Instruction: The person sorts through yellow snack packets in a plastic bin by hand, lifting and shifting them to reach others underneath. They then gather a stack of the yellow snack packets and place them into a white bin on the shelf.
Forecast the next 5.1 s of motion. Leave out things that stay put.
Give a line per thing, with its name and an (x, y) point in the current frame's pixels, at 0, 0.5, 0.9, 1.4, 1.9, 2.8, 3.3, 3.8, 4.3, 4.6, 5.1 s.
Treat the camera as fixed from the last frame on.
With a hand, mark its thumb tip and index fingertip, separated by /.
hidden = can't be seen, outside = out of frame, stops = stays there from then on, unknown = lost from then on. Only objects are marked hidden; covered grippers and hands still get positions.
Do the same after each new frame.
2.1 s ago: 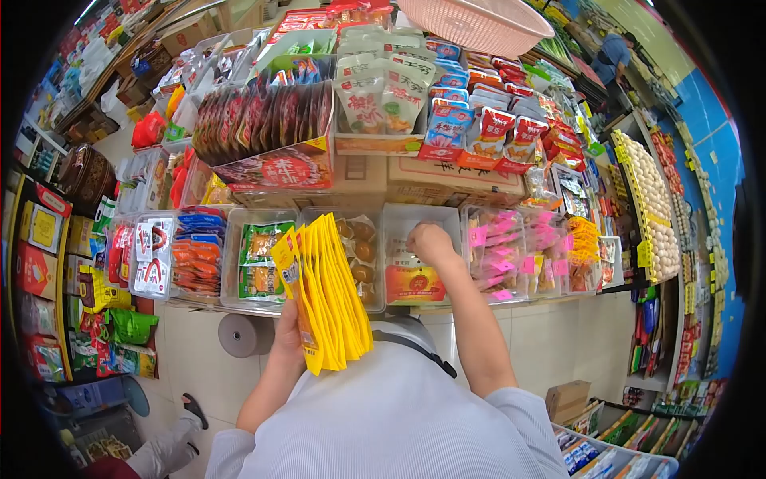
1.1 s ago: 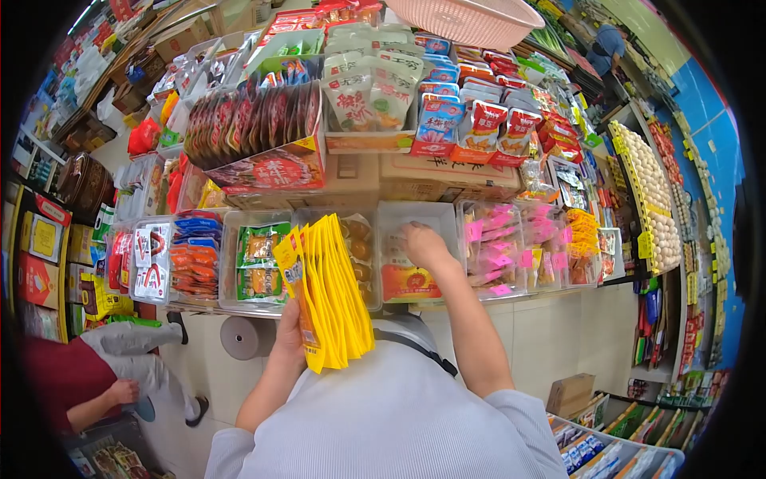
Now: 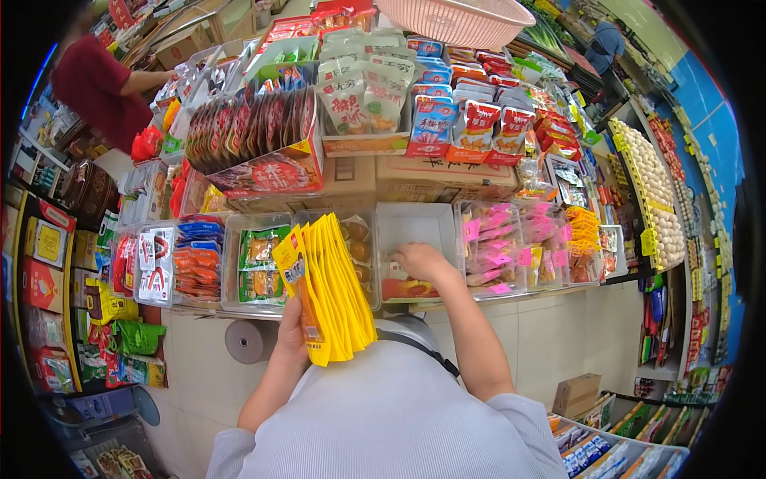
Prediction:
stack of yellow snack packets: (326, 290) (323, 289) (319, 284) (329, 284) (318, 282) (313, 277) (319, 278) (321, 294) (331, 295) (333, 296) (327, 290)
bunch of red-and-white snack packets: (408, 279) (407, 279) (385, 274) stops
left hand: (292, 299)/(321, 279) (289, 299)/(318, 279) (295, 296)/(312, 272) (321, 296)/(318, 269) (305, 296)/(313, 269) (265, 273)/(305, 251) (286, 279)/(320, 258) (280, 282)/(318, 252) (279, 276)/(325, 254) (280, 274)/(330, 250) (271, 277)/(335, 259)
right hand: (396, 256)/(401, 257) (396, 255)/(399, 255) (398, 245)/(407, 217) (331, 301)/(370, 241) (327, 308)/(361, 239) (321, 314)/(354, 239) (315, 324)/(348, 240) (305, 365)/(282, 277) (334, 374)/(309, 269) (327, 373)/(307, 268) (348, 339)/(368, 222)

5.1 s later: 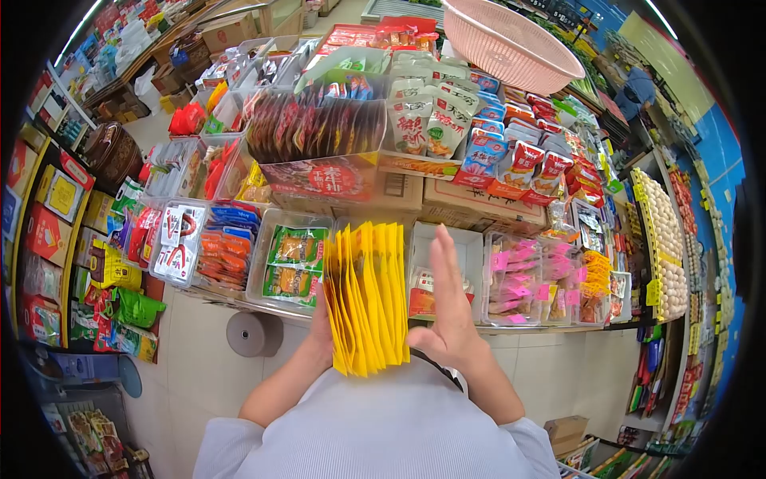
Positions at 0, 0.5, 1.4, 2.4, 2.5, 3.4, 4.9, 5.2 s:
stack of yellow snack packets: (365, 297) (360, 290) (368, 304) (382, 329) (382, 319) (382, 317) (392, 318) hidden
left hand: (314, 276)/(375, 269) (324, 281)/(366, 268) (326, 296)/(365, 279) (333, 306)/(374, 293) (330, 301)/(373, 290) (337, 296)/(379, 265) unknown
right hand: (399, 345)/(431, 240) (358, 328)/(396, 263) (398, 315)/(422, 246) (383, 290)/(342, 254) (384, 280)/(345, 242) (439, 267)/(357, 234) (417, 261)/(361, 239) (463, 215)/(406, 177)

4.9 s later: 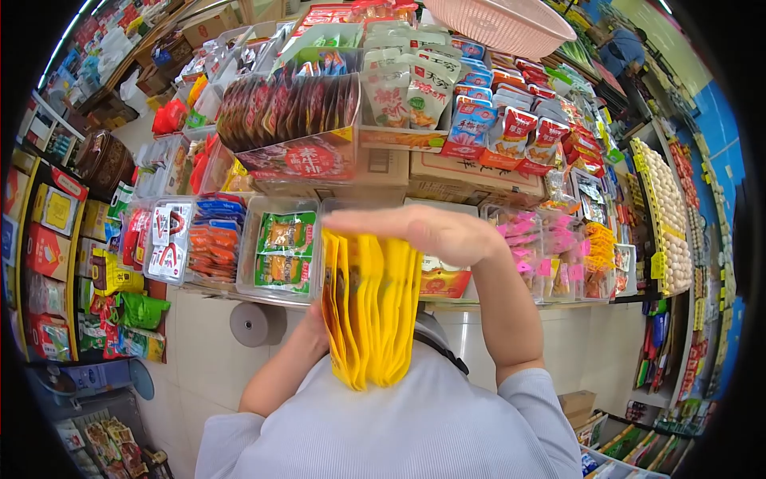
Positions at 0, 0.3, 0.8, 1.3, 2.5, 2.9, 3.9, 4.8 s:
stack of yellow snack packets: (370, 307) hidden hidden hidden (369, 274) (379, 273) (377, 275) (372, 282)
right hand: (392, 243)/(334, 221) (436, 187)/(379, 150) (348, 381)/(326, 254) (367, 395)/(359, 260) (379, 289)/(401, 246) (391, 286)/(406, 247) (387, 291)/(406, 252) (376, 305)/(404, 265)

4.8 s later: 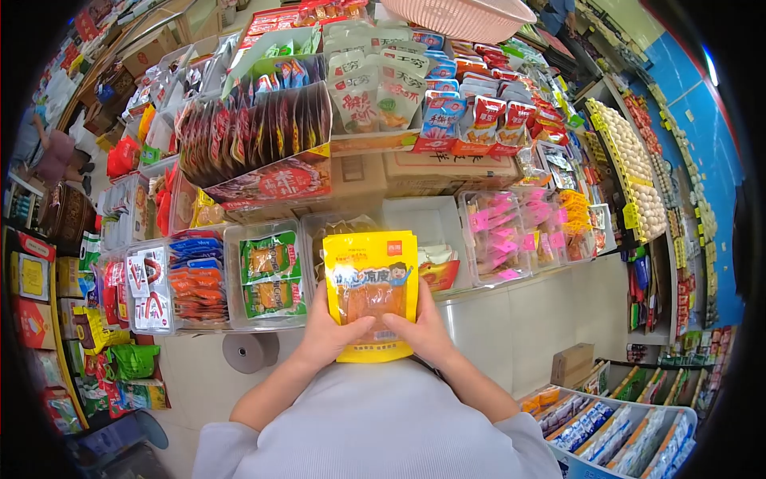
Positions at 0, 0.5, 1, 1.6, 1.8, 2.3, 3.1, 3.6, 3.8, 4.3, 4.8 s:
stack of yellow snack packets: (372, 295) (416, 295) (437, 291) (439, 292) (437, 294) (442, 262) (450, 226) (443, 237) (435, 236) (427, 236) (428, 228)
left hand: (373, 319)/(352, 278) (418, 324)/(390, 275) (438, 316)/(406, 274) (437, 313)/(403, 268) (436, 317)/(400, 268) (423, 297)/(396, 236) (416, 231)/(422, 209) (413, 230)/(445, 214) (413, 227)/(439, 217) (409, 219)/(420, 207) (443, 272)/(427, 257)
right hand: (382, 316)/(399, 270) (425, 272)/(406, 225) (443, 276)/(434, 248) (442, 269)/(440, 245) (443, 271)/(443, 247) (460, 248)/(464, 229) (476, 251)/(475, 247) (457, 276)/(458, 270) (447, 273)/(447, 268) (443, 248)/(443, 247) (441, 223)/(442, 223)

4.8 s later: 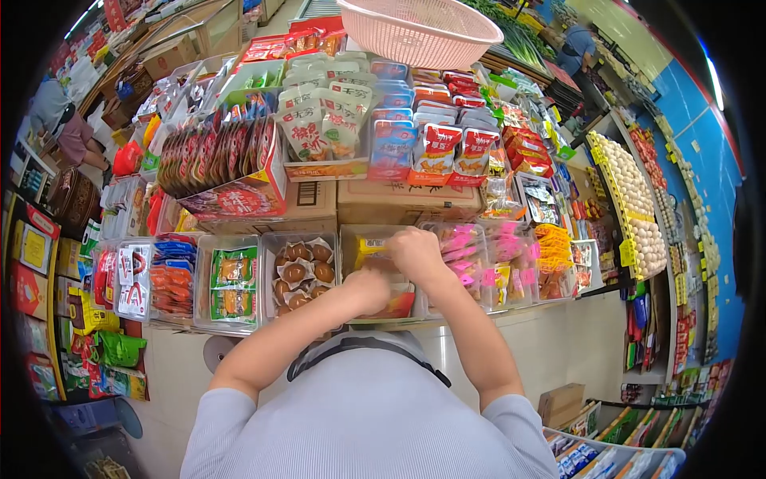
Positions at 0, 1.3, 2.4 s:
bunch of red-and-white snack packets: (390, 301) (406, 301) (376, 302)
left hand: (393, 300)/(382, 284) (406, 319)/(385, 286) (391, 318)/(384, 295)
right hand: (393, 251)/(395, 252) (387, 267)/(391, 255) (388, 265)/(393, 256)

